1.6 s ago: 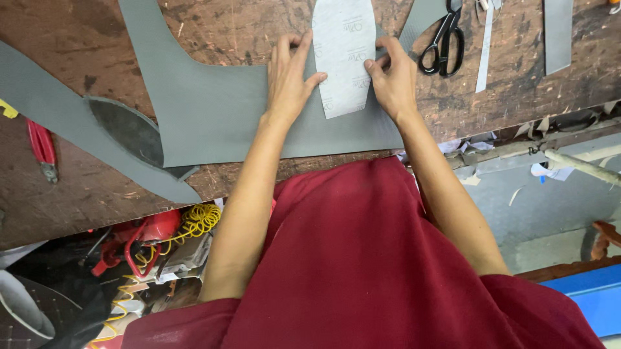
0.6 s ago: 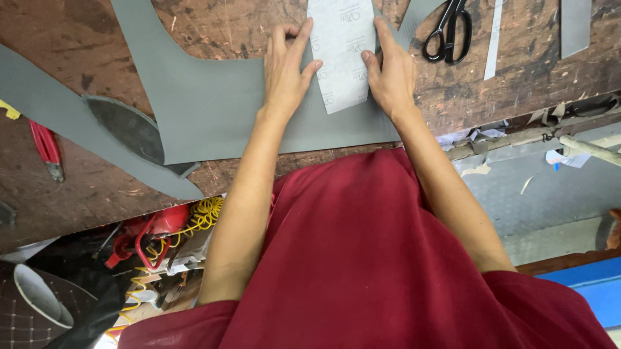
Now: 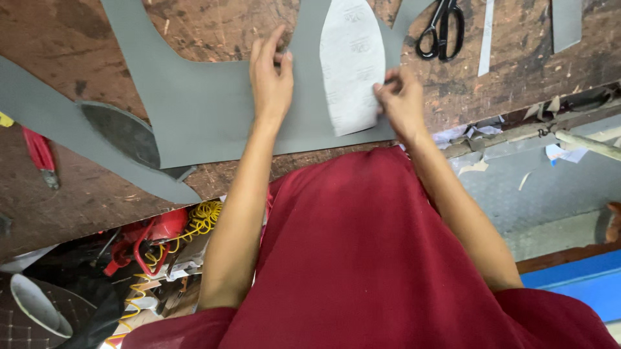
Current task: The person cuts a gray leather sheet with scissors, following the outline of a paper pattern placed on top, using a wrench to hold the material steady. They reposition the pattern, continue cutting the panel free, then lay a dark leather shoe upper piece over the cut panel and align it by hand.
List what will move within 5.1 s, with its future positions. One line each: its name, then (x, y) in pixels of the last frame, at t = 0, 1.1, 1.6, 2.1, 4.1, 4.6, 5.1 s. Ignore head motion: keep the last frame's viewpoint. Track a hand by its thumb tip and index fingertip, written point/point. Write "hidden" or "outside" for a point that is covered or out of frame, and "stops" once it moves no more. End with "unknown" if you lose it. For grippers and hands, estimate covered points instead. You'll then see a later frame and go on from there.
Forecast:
white leaf-shaped paper pattern: (351, 64) (316, 82) (307, 82) (300, 84) (352, 89) stops
black-handled scissors: (444, 17) (444, 17) (444, 17) (453, 10) (423, 106) stops
left hand: (290, 54)/(283, 22) (261, 97)/(272, 79) (351, 99)/(346, 49) (340, 85)/(335, 52) unknown
right hand: (371, 89)/(375, 78) (362, 83)/(365, 56) (447, 48)/(467, 12) (442, 41)/(453, 28) (460, 131)/(448, 124) (458, 131)/(447, 124) (455, 128)/(443, 121)

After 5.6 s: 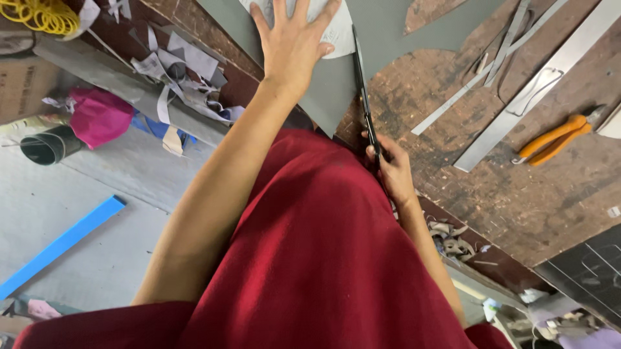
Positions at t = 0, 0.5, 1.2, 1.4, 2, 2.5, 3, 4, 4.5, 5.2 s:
white leaf-shaped paper pattern: (312, 17) (312, 17) (312, 17) outside outside (366, 102) (302, 11) (290, 7) stops
black-handled scissors: (366, 105) (369, 99) (386, 81) (424, 66) (453, 54) (503, 62) (503, 62) (453, 77) (356, 126) (337, 113)
left hand: (329, 45)/outside (328, 49)/outside (329, 49)/outside (290, 11)/outside outside (353, 71)/(382, 15) outside (332, 54)/(352, 21) stops
right hand: (367, 147)/(365, 136) (374, 141)/(370, 130) (391, 127)/(386, 116) (419, 114)/(414, 105) (437, 103)/(449, 90) (393, 74)/(386, 57) (366, 65)/(370, 45) (422, 108)/(437, 96) (347, 178)/(343, 168) (323, 166)/(324, 152)

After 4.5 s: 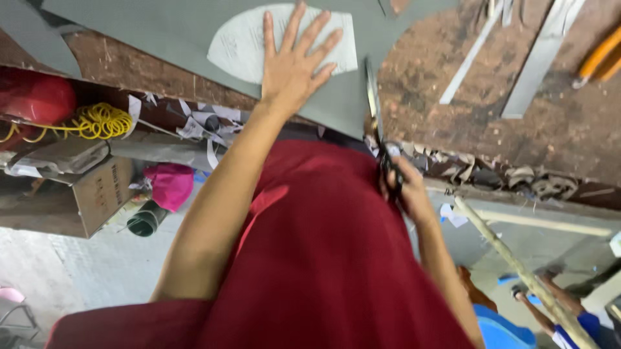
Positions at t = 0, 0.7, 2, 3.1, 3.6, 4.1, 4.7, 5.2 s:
black-handled scissors: (377, 131) (356, 127) (356, 125) (353, 107) (352, 94) (428, 90) (488, 42) outside
left hand: (333, 67)/(340, 33) (331, 64)/(338, 33) (332, 63)/(335, 34) (331, 60)/(334, 23) (331, 58)/(333, 21) (335, 62)/(335, 21) (370, 87)/(384, 70) (380, 84)/(382, 69)
right hand: (389, 172)/(383, 162) (363, 169)/(359, 154) (358, 168)/(357, 152) (355, 152)/(356, 136) (353, 142)/(355, 127) (408, 134)/(406, 127) (464, 89)/(460, 78) outside

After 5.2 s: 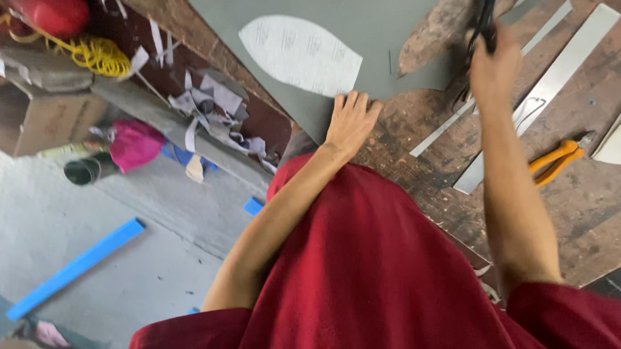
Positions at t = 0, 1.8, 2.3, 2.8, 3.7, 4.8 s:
white leaf-shaped paper pattern: (301, 55) (313, 92) (309, 100) (312, 98) (319, 97) (325, 71)
black-handled scissors: (485, 17) (479, 42) (479, 42) (479, 42) (479, 42) hidden
right hand: (474, 35)/(484, 23) (350, 114)/(355, 100) (347, 118)/(348, 99) (353, 114)/(356, 101) (351, 115)/(349, 104) unknown

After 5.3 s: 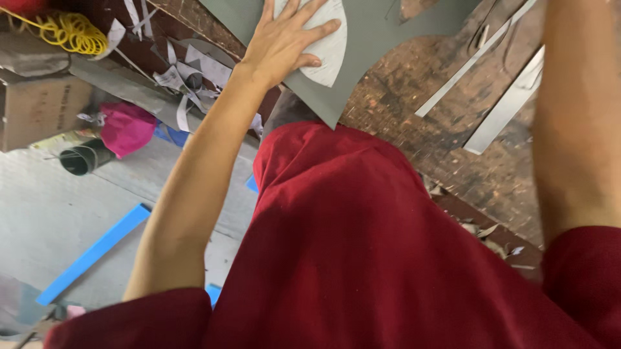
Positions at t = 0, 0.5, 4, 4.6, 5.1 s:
black-handled scissors: hidden (428, 50) (339, 110) (345, 102) (350, 90)

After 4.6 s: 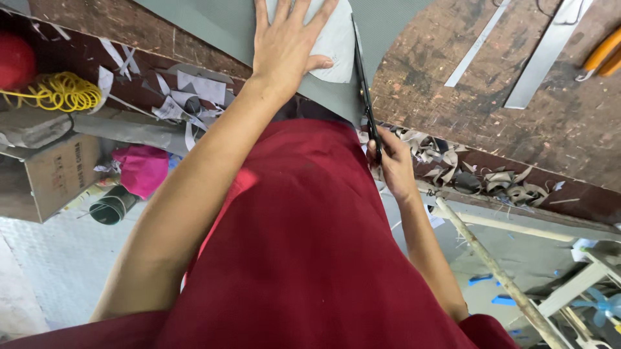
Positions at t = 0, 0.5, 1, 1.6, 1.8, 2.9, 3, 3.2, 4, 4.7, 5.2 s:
white leaf-shaped paper pattern: (322, 29) (322, 29) (322, 29) (322, 29) (322, 29) (317, 19) (315, 18) (312, 15) (300, 15) (316, 88) (359, 39)
black-handled scissors: (365, 93) (368, 80) (372, 74) (424, 53) (447, 59) (411, 96) (411, 94) (413, 93) (452, 18) (452, 37) (452, 37)
left hand: (328, 64)/outside (329, 65)/outside (329, 66)/outside (329, 64)/outside (352, 62)/outside (323, 71)/(325, 25) (323, 72)/(325, 24) (321, 71)/(325, 24) outside (327, 31)/outside (315, 38)/outside
right hand: (369, 142)/(365, 130) (377, 131)/(371, 119) (383, 122)/(376, 112) (420, 104)/(411, 97) (442, 103)/(431, 96) (410, 148)/(397, 138) (408, 148)/(398, 137) (411, 144)/(400, 135) (427, 77)/(451, 47) (344, 58)/(354, 54) (382, 19)/(393, 6)

